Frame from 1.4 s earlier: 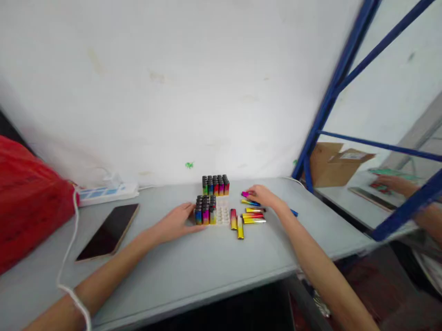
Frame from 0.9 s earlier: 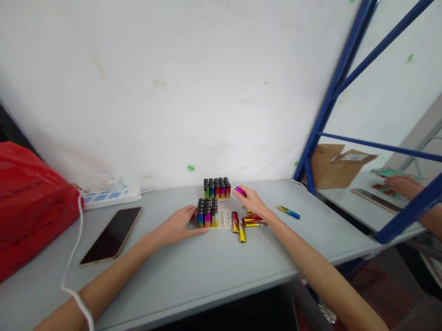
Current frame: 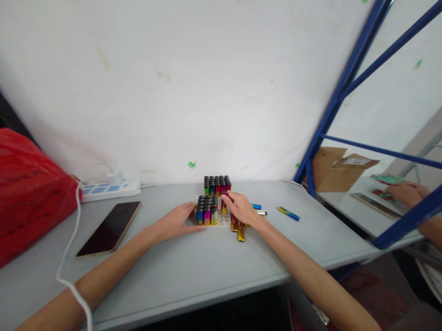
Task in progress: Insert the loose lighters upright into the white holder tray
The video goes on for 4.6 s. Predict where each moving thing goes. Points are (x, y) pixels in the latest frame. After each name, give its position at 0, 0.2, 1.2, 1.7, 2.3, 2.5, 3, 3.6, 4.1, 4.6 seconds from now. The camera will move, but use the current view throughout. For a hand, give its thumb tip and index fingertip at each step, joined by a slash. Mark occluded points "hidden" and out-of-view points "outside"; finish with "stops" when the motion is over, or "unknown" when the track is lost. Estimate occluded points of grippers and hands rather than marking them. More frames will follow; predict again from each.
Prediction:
blue and gold lighter: (256, 207) (256, 207) (250, 200) (244, 189) (241, 191) (241, 195) (247, 192) (235, 195) (224, 207) (221, 206)
right hand: (222, 196)/(228, 205) (222, 198)/(226, 205) (249, 202)/(251, 201) (240, 189)/(240, 186) (241, 183)/(239, 188) (242, 182)/(239, 191) (239, 189)/(243, 198) (228, 194)/(233, 203) (220, 207)/(223, 210) (235, 197)/(238, 203)

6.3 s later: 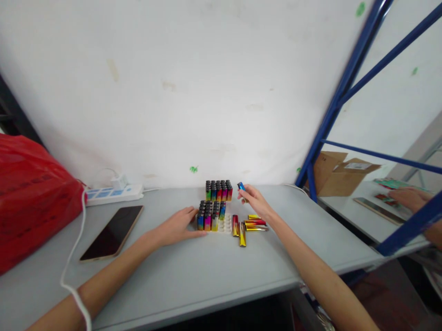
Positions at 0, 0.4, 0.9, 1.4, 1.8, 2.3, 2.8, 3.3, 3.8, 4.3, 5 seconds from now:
blue and gold lighter: (242, 190) (240, 196) (238, 199) (226, 213) (222, 215) (222, 215) (222, 215) (222, 215) (222, 215) (222, 215) hidden
silver and gold lighter: (254, 217) (254, 217) (254, 217) (254, 217) (254, 217) (254, 217) (255, 201) (242, 199) (245, 200) (233, 202) (222, 220)
right hand: (239, 191)/(239, 193) (232, 191)/(238, 204) (230, 196)/(234, 205) (223, 210)/(229, 217) (226, 209)/(234, 216) (250, 214)/(249, 211) (255, 207)/(255, 206) (241, 191)/(240, 197) (241, 191)/(248, 204) (231, 199)/(232, 206) (218, 218)/(232, 223)

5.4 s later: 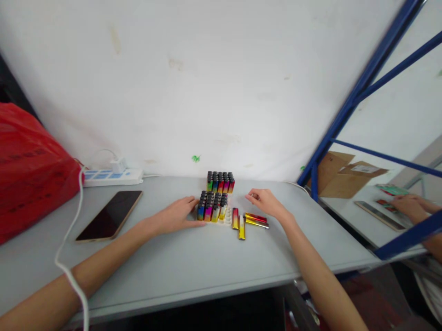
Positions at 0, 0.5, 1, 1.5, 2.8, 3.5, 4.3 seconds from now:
red and gold lighter: (256, 218) (256, 215) (251, 195) (247, 189) (223, 213) stops
right hand: (245, 198)/(246, 201) (250, 217)/(253, 215) (241, 194)/(244, 195) (240, 185)/(239, 195) (220, 215)/(227, 218) (233, 230)/(236, 211) (237, 234)/(238, 218)

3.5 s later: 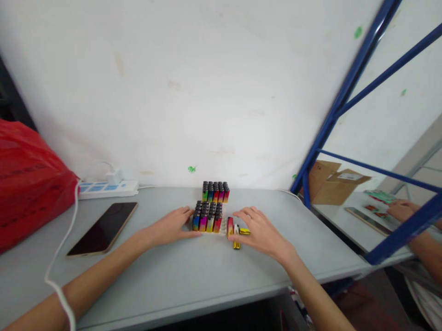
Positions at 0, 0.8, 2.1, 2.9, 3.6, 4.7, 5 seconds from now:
silver and gold lighter: (237, 237) (239, 232) (239, 201) (228, 207) (226, 209) (224, 212) (224, 212)
red and gold lighter: (230, 227) (230, 227) (230, 227) (230, 227) (230, 227) (230, 215) (232, 205)
right hand: (228, 239)/(232, 220) (233, 244)/(234, 228) (236, 192)/(240, 206) (226, 202)/(227, 201) (224, 208)/(224, 206) (226, 229)/(226, 209) (228, 206)/(228, 196)

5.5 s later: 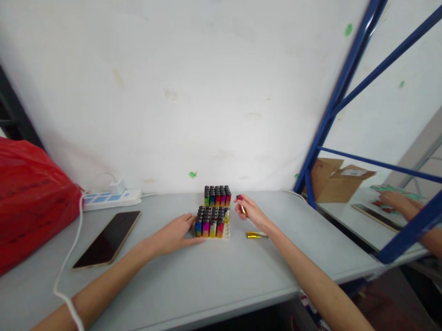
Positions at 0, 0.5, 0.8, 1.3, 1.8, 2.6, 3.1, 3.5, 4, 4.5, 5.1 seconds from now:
red and gold lighter: (241, 204) (242, 206) (241, 202) (230, 216) (230, 217) (228, 217) (228, 217) (228, 217) (228, 217) hidden hidden
silver and gold lighter: (256, 235) (256, 235) (256, 235) (256, 235) (256, 235) (246, 210) (249, 204) (248, 199) (247, 198) (234, 217) (229, 221)
right hand: (235, 200)/(235, 203) (233, 203)/(243, 214) (234, 201)/(236, 209) (228, 214)/(233, 222) (228, 219)/(230, 221) (244, 215)/(246, 217) (245, 195)/(243, 204) (238, 196)/(244, 208) (237, 195)/(240, 207) (228, 214)/(236, 224) (226, 219)/(231, 222)

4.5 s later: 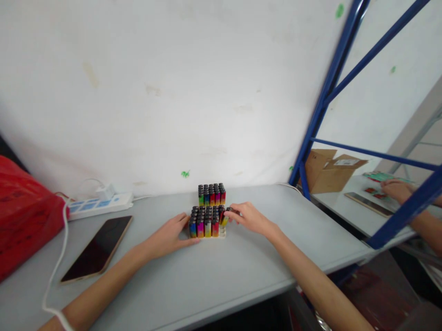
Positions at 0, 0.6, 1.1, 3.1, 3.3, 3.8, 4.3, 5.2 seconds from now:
red and gold lighter: (215, 228) (215, 228) (215, 228) (215, 228) (215, 228) (215, 228) (215, 228) (177, 220)
silver and gold lighter: (226, 218) (222, 222) (223, 214) (223, 214) (223, 214) (223, 214) (223, 214) (187, 214)
white holder tray with lighters: (208, 225) (208, 225) (208, 225) (210, 217) (211, 217) (211, 217) (211, 217) (177, 216)
full tray of rainbow lighters: (212, 195) (212, 195) (212, 195) (210, 197) (210, 197) (210, 197) (218, 195) (236, 202)
left hand: (201, 239)/(195, 228) (201, 239)/(195, 229) (201, 239)/(195, 228) (193, 189)/(199, 192) (186, 199)/(187, 198) (192, 212)/(191, 208) (186, 197)/(189, 199) (172, 209)/(175, 200)
right hand: (223, 213)/(232, 222) (221, 218)/(227, 220) (222, 223)/(231, 227) (225, 187)/(215, 189) (231, 191)/(226, 197) (227, 189)/(225, 193) (201, 193)/(208, 196) (221, 199)/(222, 188)

